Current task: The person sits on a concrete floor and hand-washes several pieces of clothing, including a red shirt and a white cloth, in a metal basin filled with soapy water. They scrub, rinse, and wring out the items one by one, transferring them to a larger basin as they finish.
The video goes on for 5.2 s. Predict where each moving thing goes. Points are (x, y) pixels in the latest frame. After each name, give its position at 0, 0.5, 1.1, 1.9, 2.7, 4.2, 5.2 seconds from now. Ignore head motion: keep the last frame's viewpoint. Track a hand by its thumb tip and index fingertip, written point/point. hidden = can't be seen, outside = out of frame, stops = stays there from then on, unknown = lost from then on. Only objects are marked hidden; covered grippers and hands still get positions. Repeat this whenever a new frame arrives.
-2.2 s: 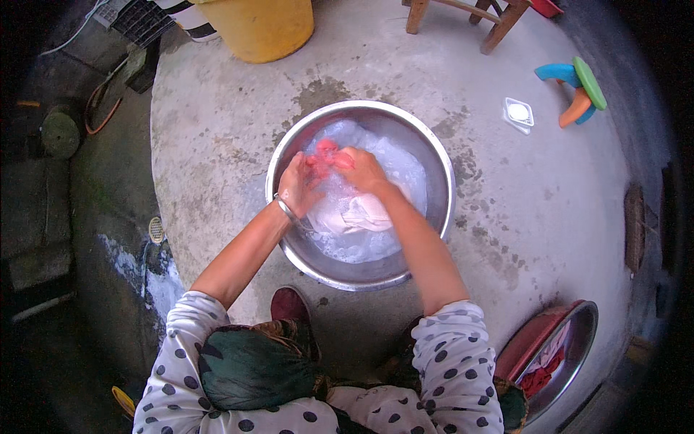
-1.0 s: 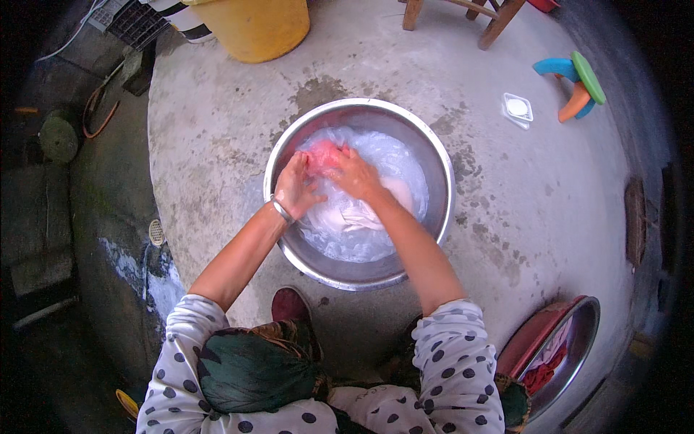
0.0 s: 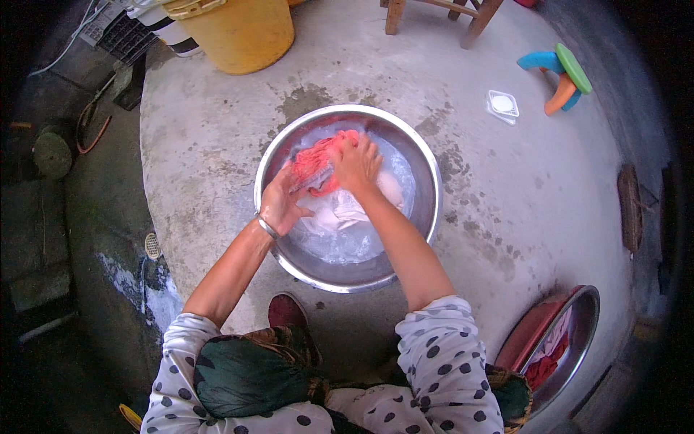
small coral-pink cloth: (320, 161) (296, 201) (328, 206) (359, 215) hidden (541, 349) (541, 349)
pale pink-white garment: (349, 206) (349, 206) (349, 206) (349, 206) (347, 211) (315, 220) (305, 209)
left hand: (293, 166)/(308, 164) (298, 173)/(312, 185) (326, 186)/(347, 189) (360, 227)/(352, 219) (346, 202)/(350, 197) (313, 183)/(338, 193) (289, 187)/(326, 195)
right hand: (330, 151)/(341, 145) (308, 177)/(303, 193) (365, 163)/(317, 155) (330, 183)/(332, 184) (397, 203)/(390, 185) (296, 210)/(308, 218) (296, 245)/(297, 235)

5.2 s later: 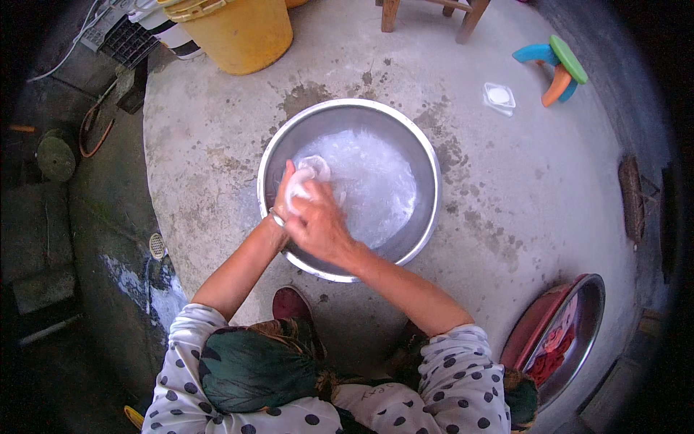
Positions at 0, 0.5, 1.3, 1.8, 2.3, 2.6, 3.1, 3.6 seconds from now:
pale pink-white garment: (305, 182) (304, 177) (318, 182) (322, 179) (322, 171) (330, 172) (311, 180) (322, 184)
left hand: (289, 163)/(327, 172) (310, 171)/(321, 169) (305, 163)/(333, 176) (304, 170)/(315, 168) (311, 182)/(314, 185) (315, 184)/(330, 200) (299, 178)/(321, 167) (326, 191)/(331, 200)
right hand: (294, 218)/(296, 209) (295, 175)/(299, 178) (316, 193)/(322, 191) (296, 170)/(305, 171) (350, 186)/(343, 169) (345, 175)/(344, 163) (290, 182)/(301, 190) (333, 181)/(338, 168)

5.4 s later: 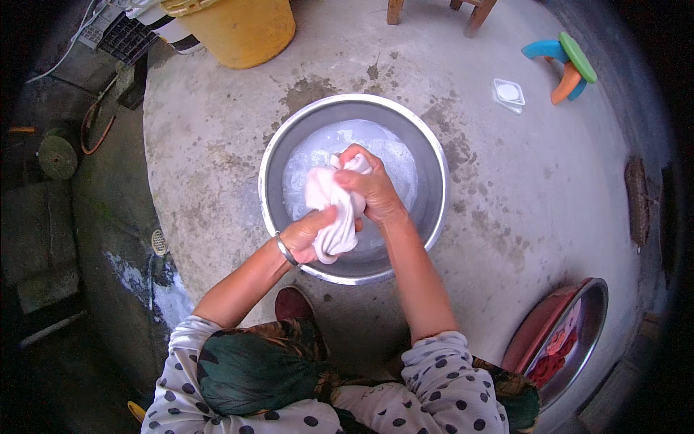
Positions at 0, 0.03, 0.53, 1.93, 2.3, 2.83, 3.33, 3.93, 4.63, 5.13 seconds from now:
pale pink-white garment: (335, 206) (334, 206) (338, 204) (565, 346) stops
smaller steel basin: (354, 189) (354, 189) (354, 189) (351, 185) (351, 178) (337, 175) (145, 169) (430, 160) (614, 238) (637, 286)
left hand: (330, 203)/(359, 208) (338, 207)/(361, 210) (352, 230)/(360, 213) (288, 186)/(273, 154) (283, 197)/(277, 187) (268, 207)/(263, 201) (209, 221)/(216, 214) (328, 173)/(329, 176) (619, 221)/(621, 187) (643, 262)/(649, 258)
right hand: (339, 176)/(341, 166) (336, 178)/(340, 169) (342, 191)/(334, 169) (556, 310)/(569, 289) (448, 187)/(456, 183) (416, 147)/(415, 131) (79, 177)/(77, 159) (523, 146)/(525, 137) (596, 298)/(596, 297) (578, 298)/(577, 298)

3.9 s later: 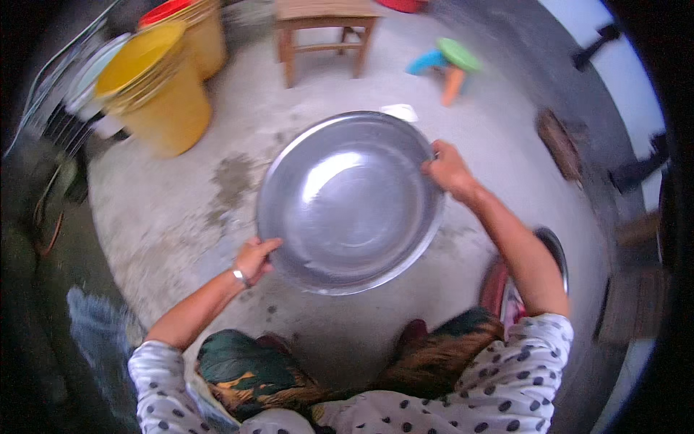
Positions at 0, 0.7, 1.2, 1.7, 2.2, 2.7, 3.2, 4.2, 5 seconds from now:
pale pink-white garment: (537, 290) (537, 290) (537, 290) (524, 258) (512, 255) stops
smaller steel basin: (350, 203) (547, 196) (587, 216) (577, 225) (575, 223) (556, 248) (558, 237) (560, 232) (560, 239)
left hand: (275, 239)/(277, 240) (525, 180)/(520, 153) (576, 191)/(580, 186) (565, 203)/(572, 202) (561, 207)/(568, 202) (526, 235)/(517, 228) (544, 212)/(539, 201) (557, 201)/(555, 193) (534, 214)/(528, 210)
right hand: (419, 165)/(420, 155) (543, 241)/(544, 241) (533, 249)/(533, 249) (517, 268)/(511, 277) (536, 249)/(537, 248) (524, 253)/(532, 249) (524, 254)/(530, 249) (521, 259)/(527, 250) (518, 254)/(521, 241)

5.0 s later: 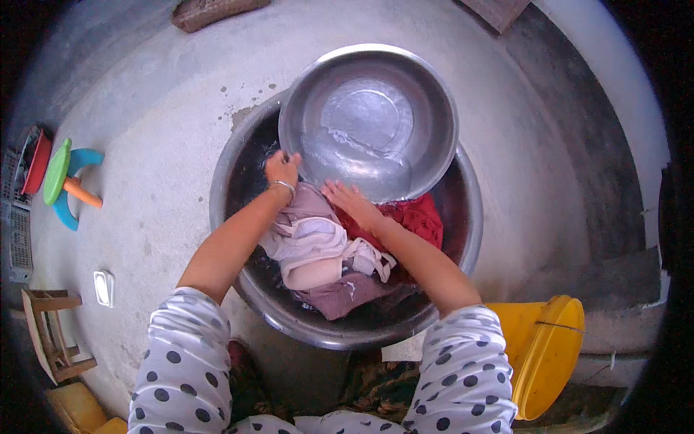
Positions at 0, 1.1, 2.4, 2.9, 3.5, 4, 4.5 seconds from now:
smaller steel basin: (369, 125) (348, 157) (265, 127) (124, 65) (145, 153) (158, 173) (156, 179)
dark red shirt: (407, 226) (407, 226) (407, 226) (407, 226) (409, 215) (412, 212) (408, 230)
left hand: (297, 153)/(289, 155) (288, 179)/(290, 181) (377, 194)/(388, 193) (176, 113)/(184, 98) (134, 209)/(124, 214) (133, 225)/(123, 227) (161, 176)/(143, 149)
right hand: (341, 210)/(327, 193) (410, 208)/(414, 199) (159, 241)/(117, 205) (190, 107)/(194, 76) (391, 243)/(405, 206) (335, 204)/(333, 187) (392, 253)/(386, 221)

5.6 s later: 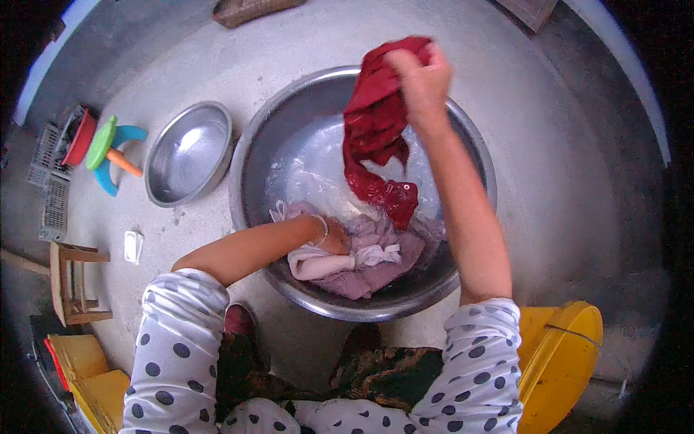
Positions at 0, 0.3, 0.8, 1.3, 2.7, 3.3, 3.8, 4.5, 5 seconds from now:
pale pink-white garment: (323, 260) (316, 264) (327, 245) stops
dark red shirt: (380, 125) (350, 173) (351, 176) (359, 174) (323, 170) (322, 181) (346, 168) (349, 155) (348, 149)
mauve garment: (374, 271) (369, 268) (420, 224) stops
left hand: (346, 258)/(340, 247) (340, 260)/(335, 250) (337, 168)/(329, 151) (340, 138)/(349, 146) (319, 150)/(325, 140) (339, 160)/(346, 145) (321, 138)/(326, 117) (332, 124)/(354, 137) (335, 116)/(338, 123)
right hand: (389, 57)/(399, 55) (353, 140)/(371, 120) (361, 182)/(363, 156) (371, 177)/(391, 162) (348, 156)/(366, 146) (318, 137)/(327, 134) (347, 153)/(367, 143) (304, 161)/(313, 153) (382, 117)/(394, 121)

